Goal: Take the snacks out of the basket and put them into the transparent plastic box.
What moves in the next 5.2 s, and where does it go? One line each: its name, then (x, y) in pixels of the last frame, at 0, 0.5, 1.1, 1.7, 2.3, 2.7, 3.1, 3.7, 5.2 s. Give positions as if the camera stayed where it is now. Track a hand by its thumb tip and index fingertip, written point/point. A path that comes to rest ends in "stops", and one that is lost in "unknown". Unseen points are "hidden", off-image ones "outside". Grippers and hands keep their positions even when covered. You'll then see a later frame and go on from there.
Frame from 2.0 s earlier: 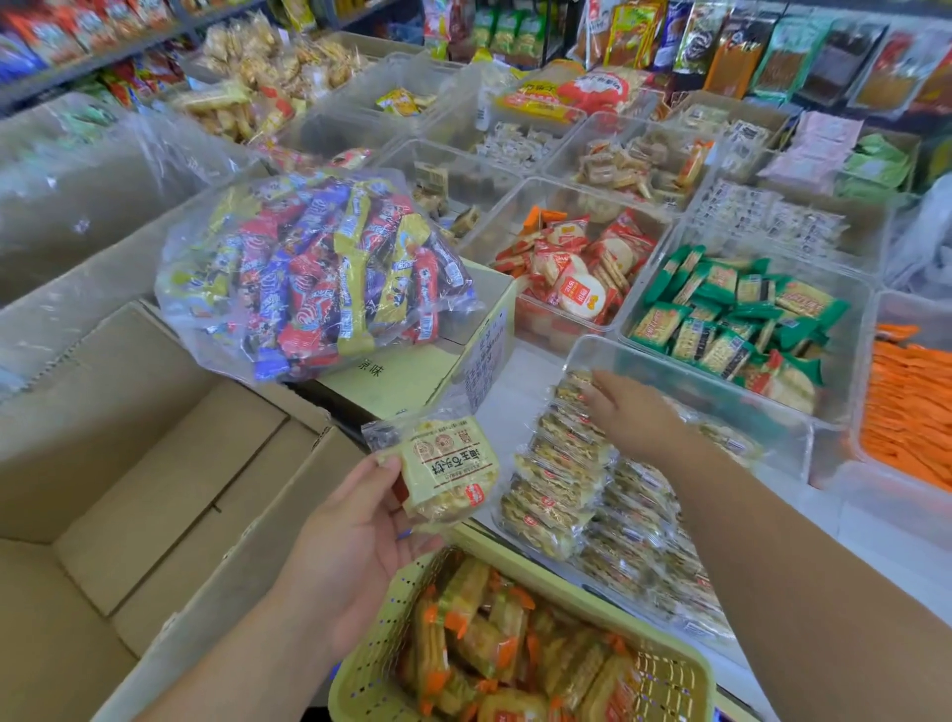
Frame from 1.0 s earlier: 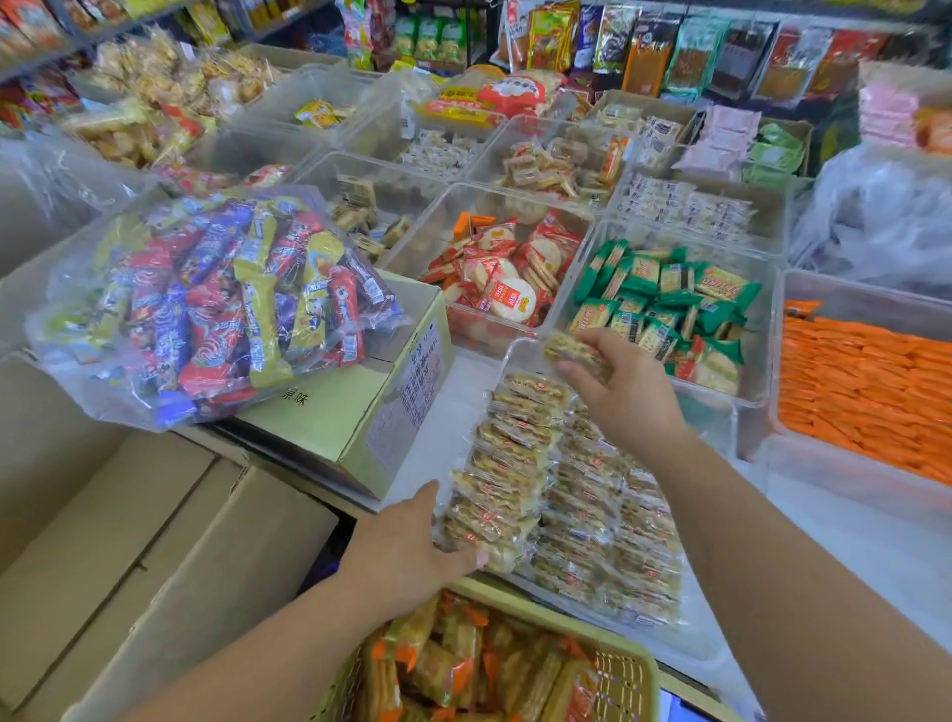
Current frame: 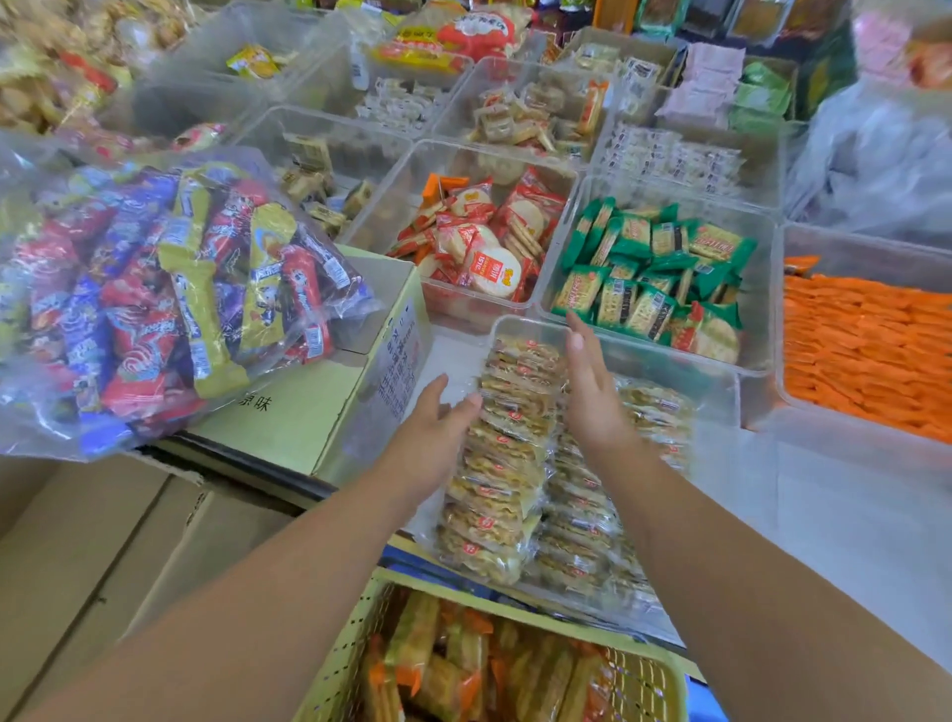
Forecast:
bunch of orange-ended biscuit packets: hidden hidden hidden hidden (461, 658) (468, 686) outside outside outside
left hand: (472, 387)/(446, 368) (469, 387)/(483, 384) (450, 418)/(452, 440) outside/(447, 634) outside/(463, 613) outside/(455, 692) outside outside outside
right hand: (572, 332)/(568, 311) (546, 360)/(560, 339) (527, 433)/(533, 444) outside/(521, 665) outside/(500, 646) outside outside outside outside

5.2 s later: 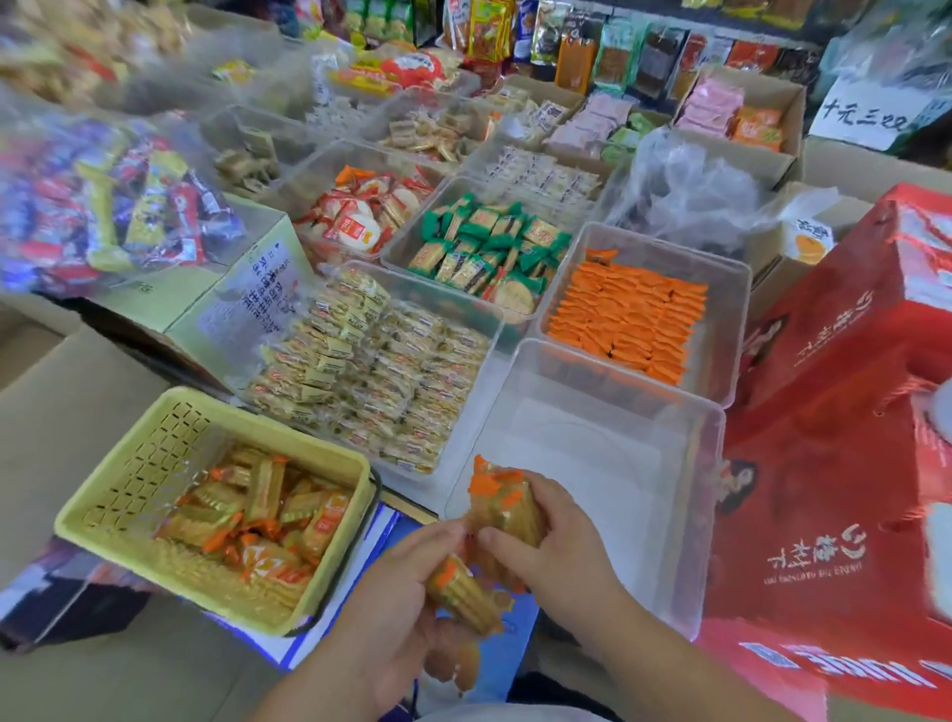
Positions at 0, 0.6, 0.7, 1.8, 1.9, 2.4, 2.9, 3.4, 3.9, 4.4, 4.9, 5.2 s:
bunch of orange-ended biscuit packets: (503, 503) (490, 509) (490, 509) (488, 515) (488, 515) (489, 519) (486, 509) (489, 519) stops
bunch of orange-ended biscuit packets: (466, 592) (436, 550) (432, 543) (426, 529) (430, 527) (435, 523) (439, 523) (427, 536) (420, 512) (464, 493) (461, 453) (508, 434)
left hand: (462, 530)/(484, 530) (434, 509)/(440, 509) (434, 506)/(439, 509) (417, 492)/(435, 489) (420, 489)/(437, 488) (435, 486)/(447, 486) (442, 484)/(453, 487) (424, 492)/(435, 493) (406, 466)/(436, 489) (442, 445)/(457, 447) (432, 441)/(480, 447) (418, 438)/(447, 438)
right hand: (483, 537)/(494, 478) (479, 527)/(495, 473) (482, 513)/(491, 480) (489, 535)/(486, 486) (480, 527)/(486, 483) (498, 525)/(488, 480) (472, 527)/(497, 484) (490, 521)/(500, 486) (445, 497)/(435, 442) (489, 480)/(488, 471) (456, 476)/(455, 428) (502, 465)/(507, 421)

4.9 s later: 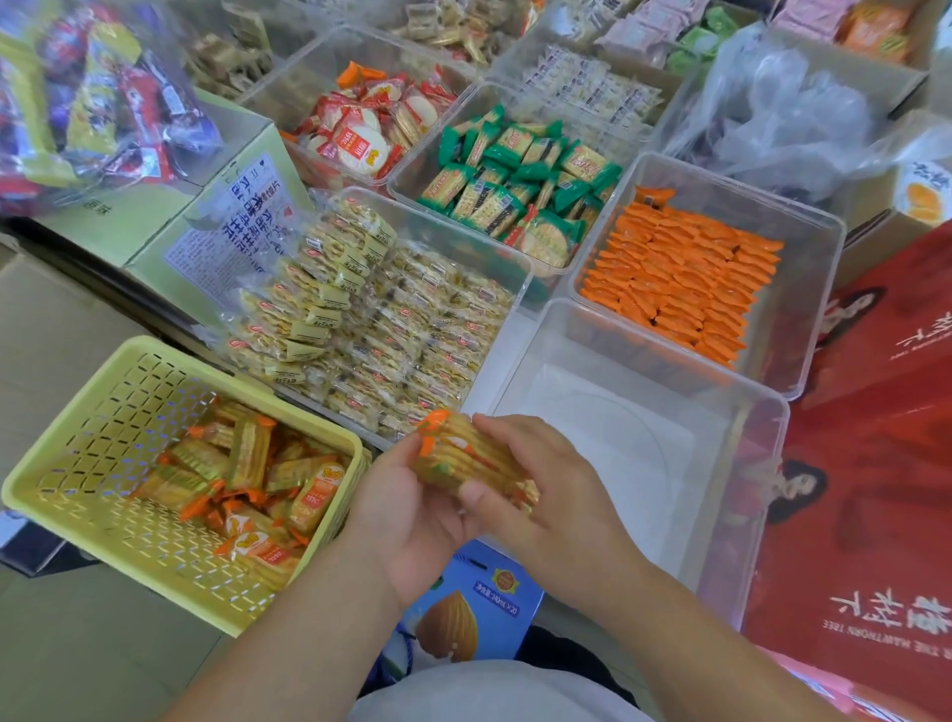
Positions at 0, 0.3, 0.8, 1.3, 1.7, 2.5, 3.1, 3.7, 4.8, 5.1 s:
bunch of orange-ended biscuit packets: (470, 457) (531, 428) (519, 460) (512, 461) (520, 460) (535, 456) stops
bunch of orange-ended biscuit packets: hidden hidden hidden hidden hidden hidden (188, 479) (103, 462) (279, 536) (475, 486)
left hand: (437, 429)/(494, 439) (420, 422)/(456, 423) (484, 494)/(452, 451) (488, 503)/(452, 454) (332, 481)/(324, 468) (223, 500)/(244, 413) (195, 497)/(249, 427) (153, 483)/(164, 425) (258, 450)/(378, 450) (485, 446)/(466, 434)
right hand: (462, 487)/(465, 420) (520, 462)/(530, 407) (534, 458)/(529, 438) (535, 482)/(528, 435) (512, 489)/(534, 428) (248, 511)/(256, 483) (260, 578)/(291, 489) (218, 528)/(234, 524) (326, 519)/(343, 434) (464, 483)/(443, 454)

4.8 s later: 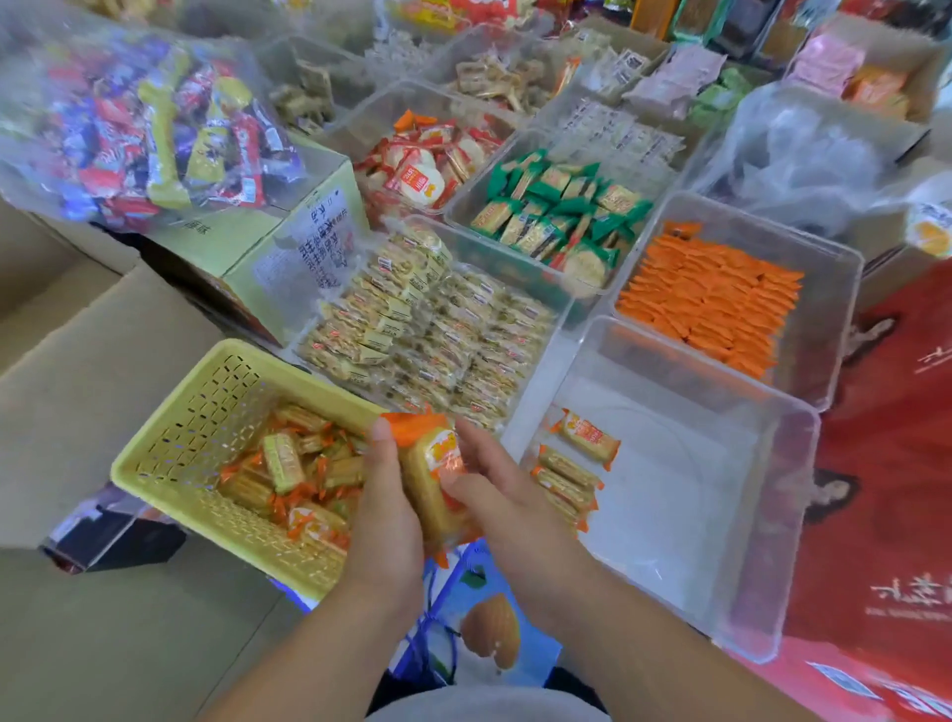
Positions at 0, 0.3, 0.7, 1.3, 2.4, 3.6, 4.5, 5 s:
bunch of orange-ended biscuit packets: (577, 451) (577, 451) (577, 451) (588, 488) (586, 470) stops
bunch of orange-ended biscuit packets: (431, 476) (540, 452) (662, 448) (671, 472) (584, 437) (596, 426) stops
bunch of orange-ended biscuit packets: hidden hidden hidden hidden hidden hidden (304, 464) (251, 425)
left hand: (394, 416)/(467, 433) (573, 425)/(537, 427) (665, 383)/(661, 413) (605, 476)/(584, 450) (557, 474)/(545, 430) (310, 475)/(317, 429) (301, 484)/(311, 421) (193, 423)/(265, 413)
right hand: (442, 480)/(441, 416) (550, 461)/(533, 434) (658, 458)/(651, 433) (653, 475)/(672, 468) (598, 450)/(604, 412) (479, 465)/(493, 438) (307, 534)/(343, 543) (289, 432)/(297, 444)

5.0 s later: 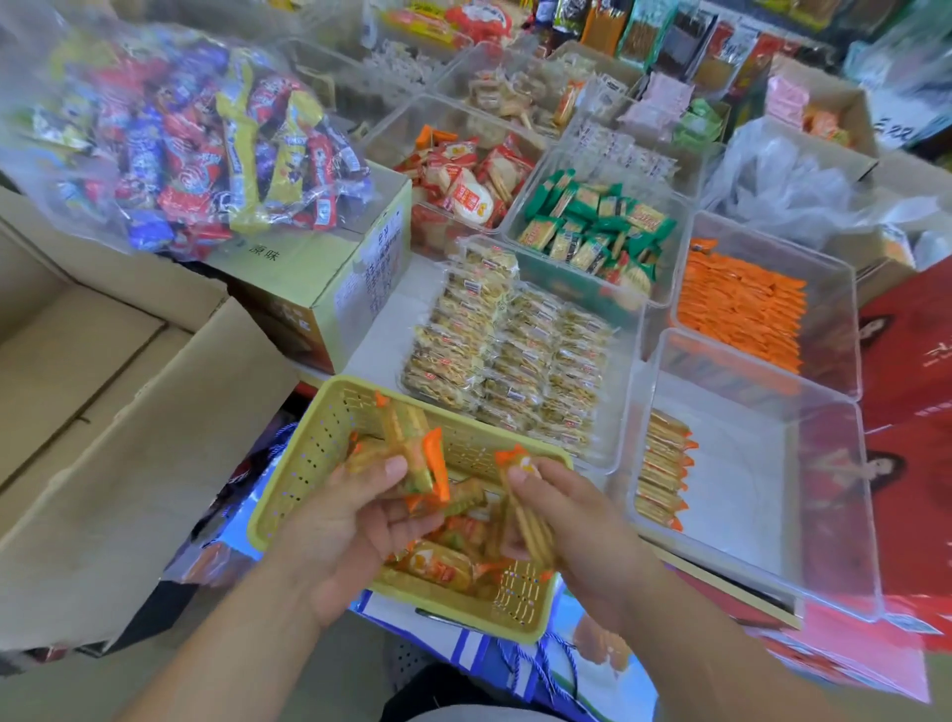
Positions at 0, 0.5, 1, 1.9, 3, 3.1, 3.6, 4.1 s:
bunch of orange-ended biscuit packets: (446, 469) (632, 518) (741, 518) (724, 420) (682, 408) (674, 404) (694, 403) (663, 395)
left hand: (417, 476)/(428, 454) (674, 555)/(609, 518) (782, 504)/(720, 503) (728, 459)/(726, 428) (689, 452)/(678, 420) (690, 455)/(689, 415) (704, 443)/(685, 407) (666, 455)/(653, 395)
right hand: (502, 473)/(492, 483) (674, 491)/(630, 502) (753, 487)/(719, 477) (708, 438)/(739, 404) (699, 429)/(694, 394) (685, 421)/(686, 385) (715, 414)/(734, 403) (672, 388)/(669, 383)

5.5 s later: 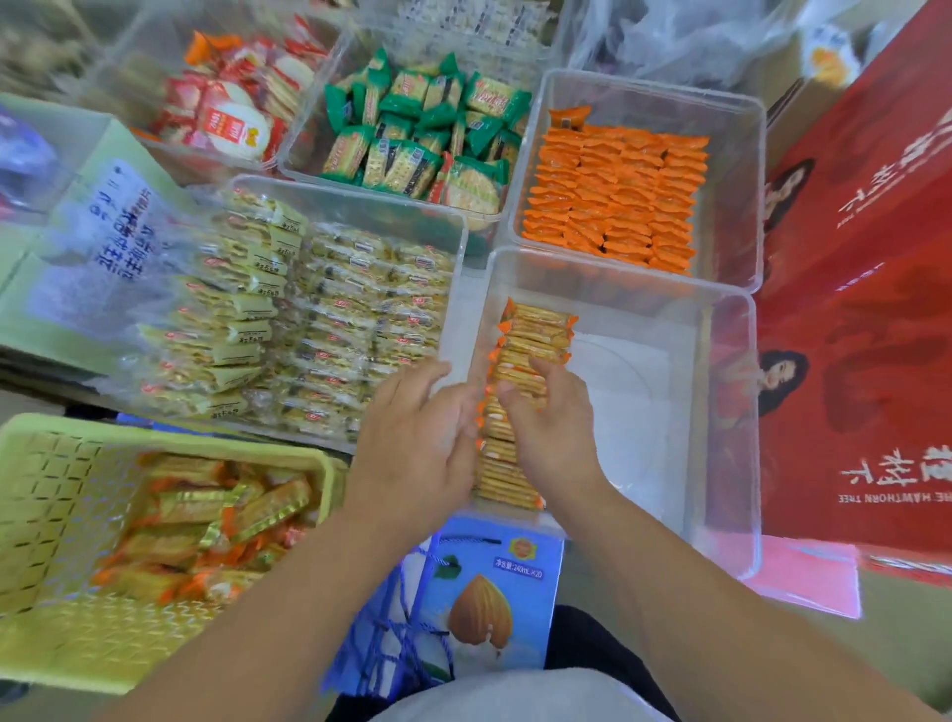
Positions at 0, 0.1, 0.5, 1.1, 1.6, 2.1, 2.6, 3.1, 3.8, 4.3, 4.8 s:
bunch of orange-ended biscuit packets: hidden hidden hidden (129, 599) (175, 586) (175, 578) outside outside (507, 555) (559, 498) (564, 487)
left hand: (462, 428)/(463, 393) (396, 455)/(395, 430) (174, 557)/(185, 483) (154, 598)/(179, 522) (174, 574)/(184, 536) (155, 603)/(173, 550) outside/(2, 515) (68, 572)/(148, 509) (453, 490)/(470, 472) (524, 446)/(526, 429) (550, 437)/(555, 428)
right hand: (500, 382)/(517, 361) (437, 404)/(451, 377) (202, 574)/(200, 542) (161, 584)/(167, 546) (246, 598)/(247, 486) (244, 607)/(266, 506) (154, 564)/(181, 545) (45, 636)/(96, 579) (491, 529)/(460, 494) (524, 493)/(501, 416) (532, 491)/(519, 409)

